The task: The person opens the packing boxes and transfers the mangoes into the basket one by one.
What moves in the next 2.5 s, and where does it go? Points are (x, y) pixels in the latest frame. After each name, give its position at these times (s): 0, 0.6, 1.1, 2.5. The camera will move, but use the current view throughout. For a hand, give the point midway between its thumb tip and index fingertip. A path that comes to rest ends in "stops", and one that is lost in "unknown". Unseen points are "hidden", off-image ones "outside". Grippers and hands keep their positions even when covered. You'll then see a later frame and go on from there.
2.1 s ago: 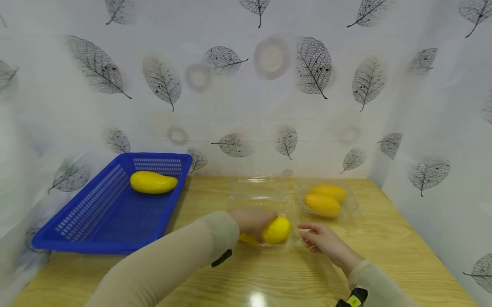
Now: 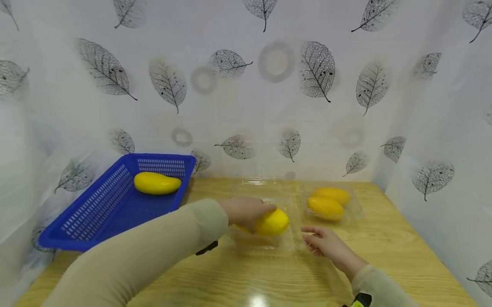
long yellow mango: (264, 223) (258, 218) (251, 213) (206, 187)
left hand: (266, 223) (259, 218) (252, 213) (206, 186)

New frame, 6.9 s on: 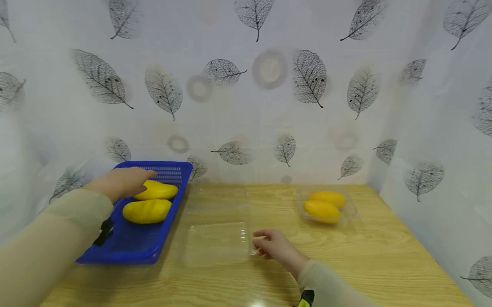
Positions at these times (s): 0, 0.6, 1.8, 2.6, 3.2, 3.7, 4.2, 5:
clear plastic clamshell box: (327, 206) (327, 206) (327, 206) (322, 208) (308, 217) (299, 224) stops
orange-yellow mango: (322, 211) (322, 211) (322, 211) (317, 212) (304, 222) (296, 231) stops
orange-yellow mango: (327, 199) (327, 199) (327, 199) (326, 200) (312, 208) (303, 215) (312, 213) (302, 213)
left hand: (151, 184) (188, 179) (216, 202) (240, 212) (260, 217) (286, 225) (313, 235) (320, 236)
right hand: (253, 238) (251, 236) (362, 206) (353, 216) (338, 224) (331, 232) stops

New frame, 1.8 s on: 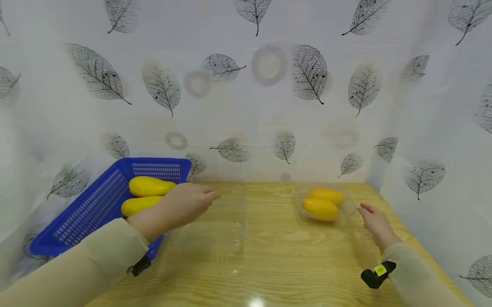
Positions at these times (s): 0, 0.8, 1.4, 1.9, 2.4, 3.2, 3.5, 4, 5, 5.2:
clear plastic clamshell box: (325, 205) (322, 206) (307, 215) (297, 222) stops
orange-yellow mango: (321, 209) (317, 210) (302, 221) (294, 230) stops
orange-yellow mango: (326, 196) (325, 199) (311, 206) (303, 213) (313, 212) (303, 212) stops
left hand: (214, 200) (238, 210) (258, 216) (285, 224) (312, 234) (319, 235) (318, 236) (319, 237) (313, 235) (295, 231)
right hand: (361, 205) (353, 215) (337, 223) (330, 230) stops

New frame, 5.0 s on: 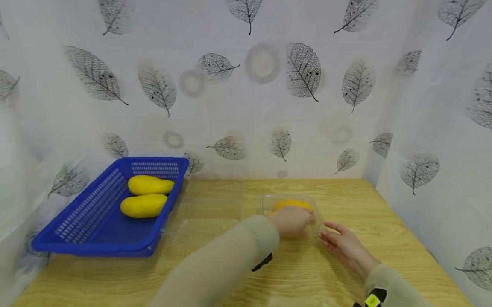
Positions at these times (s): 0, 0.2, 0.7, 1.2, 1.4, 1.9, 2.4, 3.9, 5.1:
clear plastic clamshell box: (291, 217) (292, 217) (291, 218) (291, 216) (292, 214) (292, 211) (288, 210) (280, 212) (280, 212)
left hand: (307, 230) (289, 227) (258, 229) (266, 230) (267, 226) (267, 222) (266, 225) (286, 225) (279, 231)

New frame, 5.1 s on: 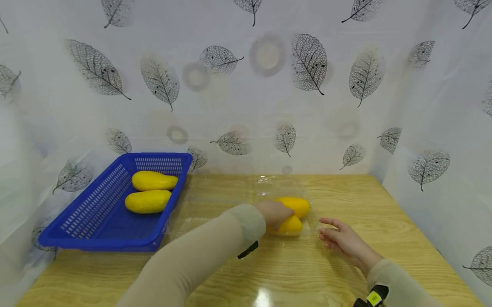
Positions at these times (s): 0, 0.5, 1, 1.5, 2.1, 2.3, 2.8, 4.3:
orange-yellow mango: (284, 224) (283, 222) (283, 219) (283, 216) (254, 196) (246, 195) (229, 194) (155, 185)
left hand: (283, 227) (281, 223) (282, 218) (281, 215) (254, 197) (245, 196) (226, 193) (153, 185)

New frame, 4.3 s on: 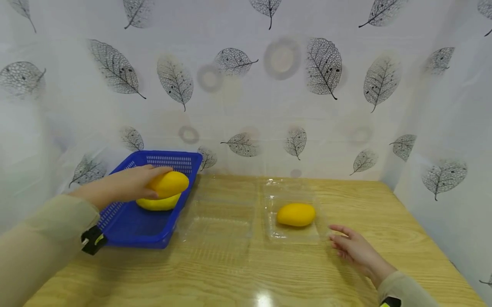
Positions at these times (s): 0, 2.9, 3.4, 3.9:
orange-yellow mango: (168, 183) (118, 218) stops
left hand: (166, 183) (117, 213) unknown

